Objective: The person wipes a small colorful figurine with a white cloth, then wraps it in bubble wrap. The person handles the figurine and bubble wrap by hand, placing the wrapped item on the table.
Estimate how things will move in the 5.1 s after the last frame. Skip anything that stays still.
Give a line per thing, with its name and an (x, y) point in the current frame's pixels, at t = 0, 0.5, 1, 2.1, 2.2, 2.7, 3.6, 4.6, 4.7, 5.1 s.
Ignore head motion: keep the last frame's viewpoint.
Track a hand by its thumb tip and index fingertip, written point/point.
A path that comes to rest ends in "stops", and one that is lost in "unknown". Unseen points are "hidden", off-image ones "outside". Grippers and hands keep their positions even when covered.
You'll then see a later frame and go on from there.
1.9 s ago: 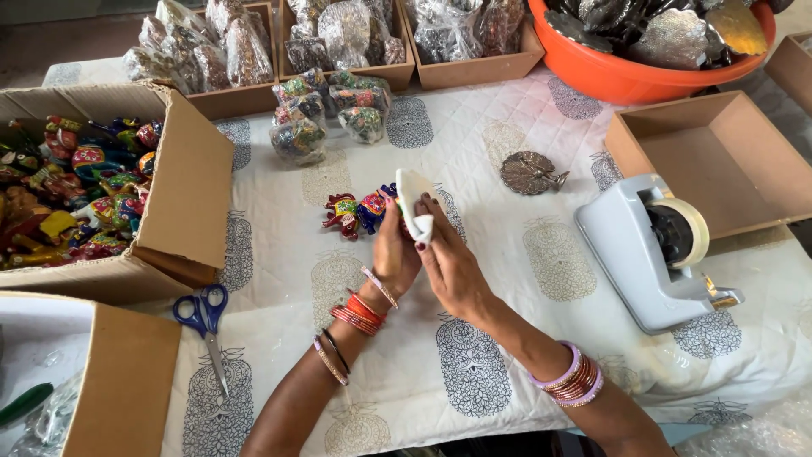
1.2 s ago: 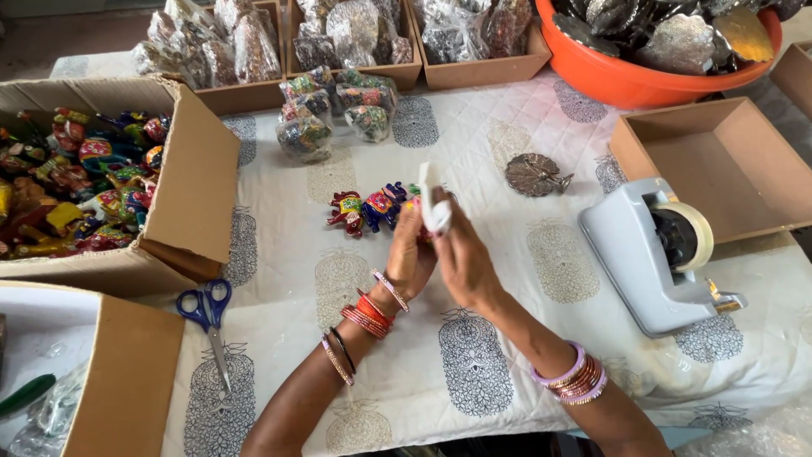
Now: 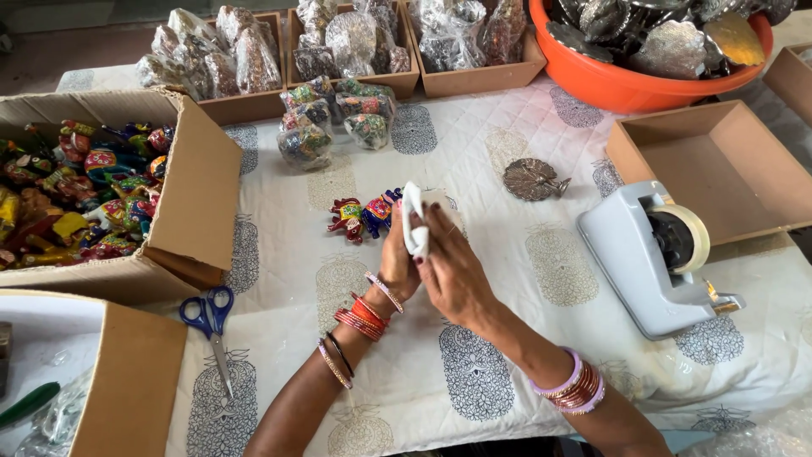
green painted elephant figurine: hidden hidden (419, 208) (428, 209) (420, 207) (403, 206) (411, 205) (418, 190) (430, 195) (418, 185)
white cloth: (415, 220) (425, 217) (433, 211) (450, 203) (443, 206) (429, 203) (431, 215) (433, 219) (454, 208) (429, 220)
left hand: (402, 207)/(430, 205) (410, 205)/(413, 205) (416, 209)/(419, 210) (416, 208)/(413, 203) (413, 207)/(411, 201) (392, 203)/(398, 207) (392, 202)/(396, 210) (409, 205)/(403, 201) (423, 211)/(416, 206) (404, 205)/(409, 201)
right hand: (423, 252)/(423, 214) (428, 252)/(430, 214) (434, 245)/(437, 205) (447, 232)/(441, 208) (441, 240)/(437, 211) (434, 242)/(432, 206) (435, 254)/(437, 216) (435, 252)/(451, 201) (451, 240)/(471, 188) (433, 255)/(449, 201)

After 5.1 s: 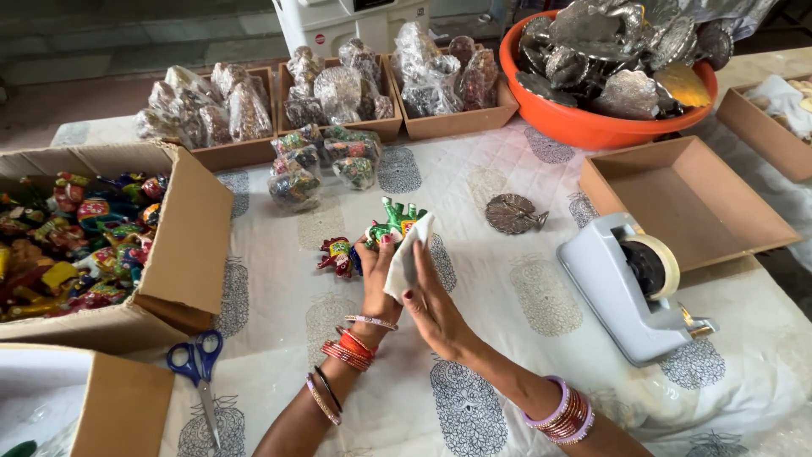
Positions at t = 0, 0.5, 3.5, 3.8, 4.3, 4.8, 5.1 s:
green painted elephant figurine: (398, 223) (400, 223) hidden (408, 314) stops
white cloth: (409, 256) (409, 261) (516, 211) stops
clear bubble wrap piece: hidden hidden outside (536, 285) (403, 264) (403, 255) (395, 257)
right hand: (412, 290)/(426, 238) (421, 289)/(430, 237) outside (551, 292)/(527, 251) (462, 227)/(458, 206) (451, 219)/(463, 168) (427, 249)/(431, 241)

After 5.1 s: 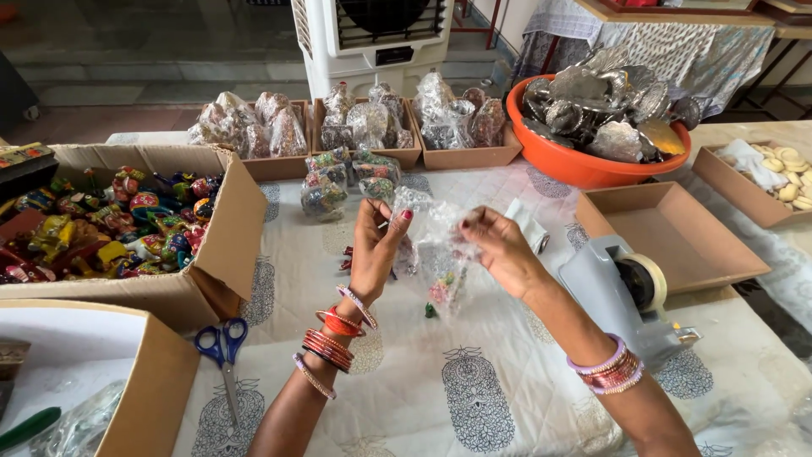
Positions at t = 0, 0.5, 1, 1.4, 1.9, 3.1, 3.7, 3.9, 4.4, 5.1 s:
clear bubble wrap piece: (434, 241) (415, 235) (414, 269) (419, 249) (421, 250) (434, 264) (444, 277) (445, 286) (446, 289) (459, 301)
left hand: (406, 215)/(389, 218) (402, 219)/(363, 193) (415, 247)/(410, 235) (414, 259)/(395, 218) (403, 227)/(398, 224) (407, 231)/(406, 224) (396, 224)/(395, 218) (410, 231)/(408, 225) (419, 235)/(415, 227) (441, 264)/(430, 259)
right hand: (461, 235)/(463, 231) (446, 225)/(452, 219) (447, 233)/(440, 207) (442, 256)/(442, 242) (441, 252)/(443, 246) (442, 236)/(441, 229) (447, 232)/(437, 229) (467, 215)/(442, 215) (463, 231)/(457, 234) (459, 243)/(462, 234)

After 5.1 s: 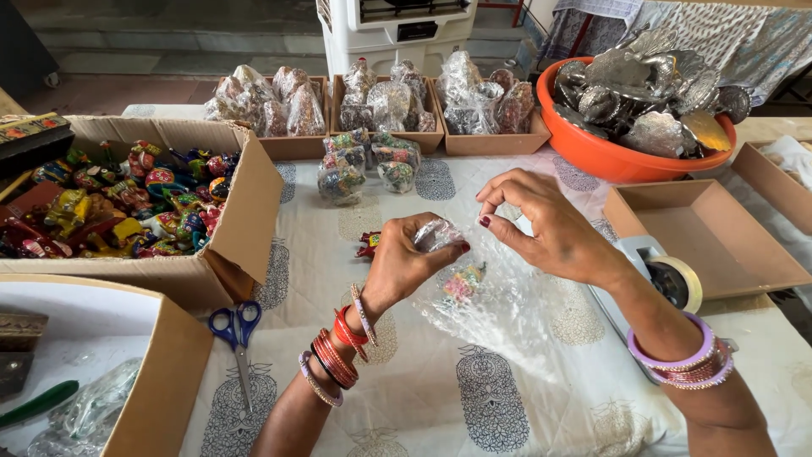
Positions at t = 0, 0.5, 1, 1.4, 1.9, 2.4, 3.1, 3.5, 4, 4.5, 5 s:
clear bubble wrap piece: (482, 289) (476, 294) (483, 300) (483, 298) (485, 252) (467, 225) (450, 246) (457, 277) (479, 254) (464, 225) (477, 234)
left hand: (464, 250)/(452, 244) (462, 262)/(444, 257) (463, 263)/(451, 255) (461, 254)/(442, 249) (423, 264)/(428, 214) (406, 243)/(407, 214) (443, 239)/(437, 230) (435, 234)/(429, 232) (424, 245)/(454, 202) (438, 234)/(438, 209) (412, 229)/(418, 191)
right hand: (486, 229)/(490, 219) (487, 222)/(490, 220) (499, 206)/(501, 164) (473, 276)/(470, 213) (504, 224)/(505, 224) (511, 201)/(509, 200) (502, 234)/(480, 186) (484, 229)/(484, 205) (507, 188)/(511, 182) (495, 175)/(501, 176) (520, 171)/(525, 166)

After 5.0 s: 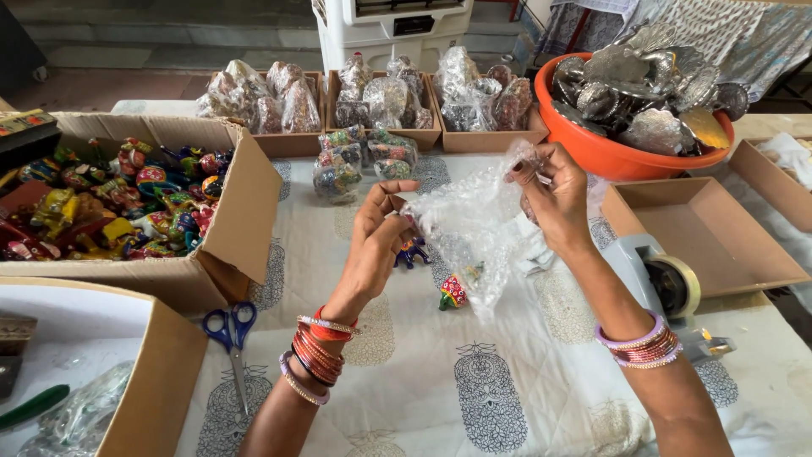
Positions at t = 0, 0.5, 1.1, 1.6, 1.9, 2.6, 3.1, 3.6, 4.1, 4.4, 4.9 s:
green painted elephant figurine: (458, 288) (458, 288) (458, 288) (458, 288) (458, 288) (458, 288) (458, 288) (468, 277) (464, 277) (464, 258) (439, 244)
clear bubble wrap piece: (476, 228) (475, 240) (473, 265) (463, 264) (460, 273) (442, 273) (434, 278) (440, 266) (448, 263) (467, 261) (450, 254)
left hand: (411, 224)/(418, 186) (420, 234)/(419, 227) (430, 284)/(439, 278) (441, 301)/(439, 283) (443, 308)/(444, 304) (427, 311)/(422, 297) (413, 335)/(371, 295) (473, 295)/(461, 257) (473, 307)/(454, 272) (469, 285)/(451, 234) (423, 261)/(437, 222)
right hand: (519, 166)/(525, 162) (517, 181)/(516, 186) (516, 238)/(513, 244) (512, 221)/(509, 228) (497, 218)/(498, 222) (458, 223)/(459, 224) (447, 232)/(450, 231) (478, 219)/(475, 221) (508, 261)/(491, 236) (506, 281)/(505, 229) (508, 301)/(502, 212)

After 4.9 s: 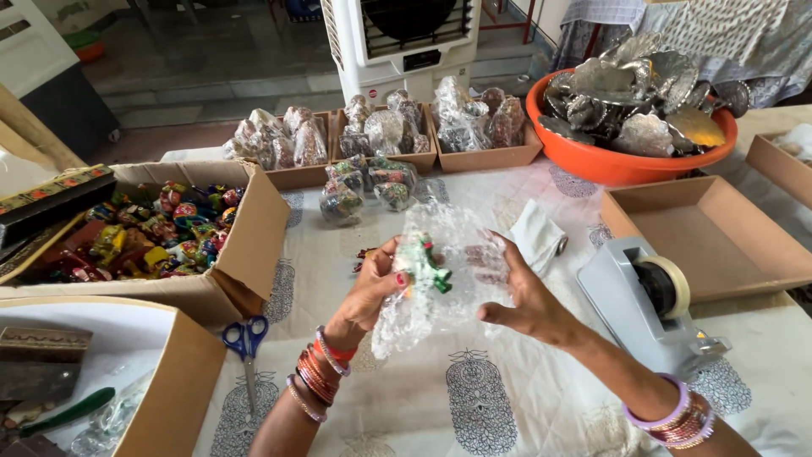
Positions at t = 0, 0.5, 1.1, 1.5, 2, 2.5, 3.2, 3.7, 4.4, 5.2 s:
green painted elephant figurine: (421, 264) (435, 267) (422, 268) (419, 267) (420, 263) (422, 273) (407, 258) (405, 255) (405, 251) (427, 264)
clear bubble wrap piece: (434, 273) (444, 275) (442, 283) (441, 282) (437, 280) (441, 285) (426, 268) (416, 252) (413, 244) (427, 260)
left hand: (406, 280)/(423, 244) (423, 269)/(424, 247) (434, 281)/(410, 240) (433, 277)/(408, 237) (426, 268)/(398, 239) (425, 274)/(412, 250) (426, 273)/(391, 239) (415, 281)/(410, 250) (426, 278)/(407, 242) (434, 292)/(445, 270)
right hand: (485, 313)/(483, 231) (475, 273)/(466, 274) (478, 276)/(468, 290) (478, 279)/(465, 277) (467, 283)/(459, 276) (468, 280)/(463, 278) (453, 290)/(448, 282) (441, 286)/(434, 279) (443, 301)/(423, 286) (449, 267)/(456, 245)

